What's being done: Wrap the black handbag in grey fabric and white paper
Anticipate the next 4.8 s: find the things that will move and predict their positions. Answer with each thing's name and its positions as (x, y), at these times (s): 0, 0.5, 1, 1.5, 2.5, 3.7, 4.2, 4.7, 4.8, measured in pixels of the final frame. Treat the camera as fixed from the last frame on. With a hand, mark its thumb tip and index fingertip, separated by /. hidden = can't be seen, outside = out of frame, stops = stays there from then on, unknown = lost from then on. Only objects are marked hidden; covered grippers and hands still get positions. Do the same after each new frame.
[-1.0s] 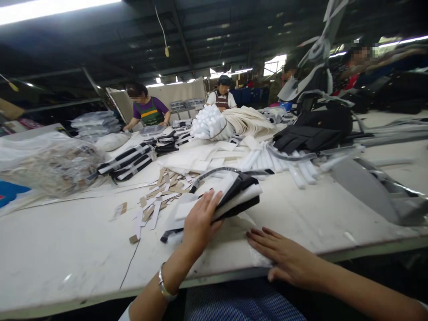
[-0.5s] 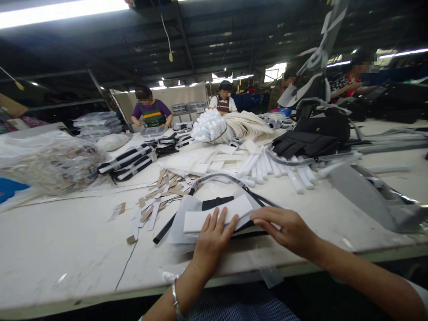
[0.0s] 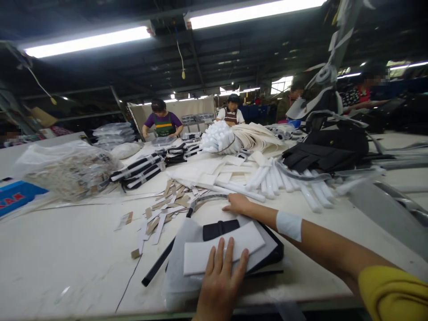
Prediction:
thin white paper strip: (233, 215) (230, 201) (241, 217) (258, 252) (265, 265) (265, 267) (270, 272) (266, 270) (266, 272)
left hand: (238, 267)/(248, 251) (239, 267)/(247, 250) (235, 264)/(246, 247) (239, 263)/(244, 247) (247, 269)/(253, 250) (239, 269)/(257, 253) stops
right hand: (223, 205)/(227, 202) (224, 198)/(227, 197) (249, 225)/(239, 211) (274, 262)/(257, 261) (235, 231)/(230, 222) (296, 308)/(281, 304) outside (283, 282)/(271, 283) (282, 284)/(270, 286)

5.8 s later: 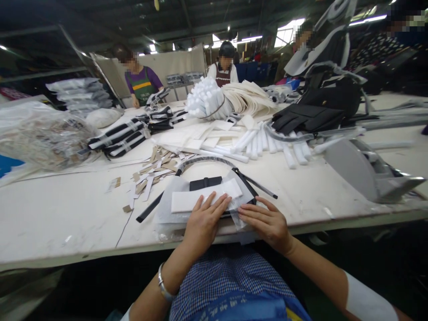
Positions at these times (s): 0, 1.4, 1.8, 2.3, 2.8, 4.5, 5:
thin white paper strip: (238, 214) (250, 242) (247, 248) (243, 236) (233, 199) (235, 194) (236, 193)
left hand: (212, 220)/(230, 198) (230, 211)/(234, 200) (230, 211)/(235, 200) (231, 212)/(236, 202) (229, 211)/(233, 203) (219, 211)/(233, 204) unknown
right hand: (252, 221)/(239, 218) (257, 237)/(245, 234) (260, 250)/(242, 248) (256, 233)/(239, 233) (235, 193)/(233, 195) (384, 153)/(389, 165) (391, 150)/(387, 155)

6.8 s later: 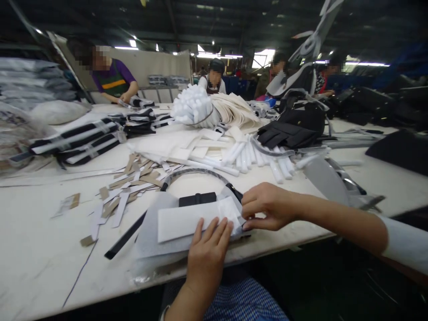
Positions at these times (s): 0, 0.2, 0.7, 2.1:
piece of clear tape: (241, 225) (228, 216) (227, 214) (229, 218)
right hand: (247, 226)/(253, 223) (231, 215)/(235, 214) (229, 215)/(228, 212) (225, 219)/(209, 189)

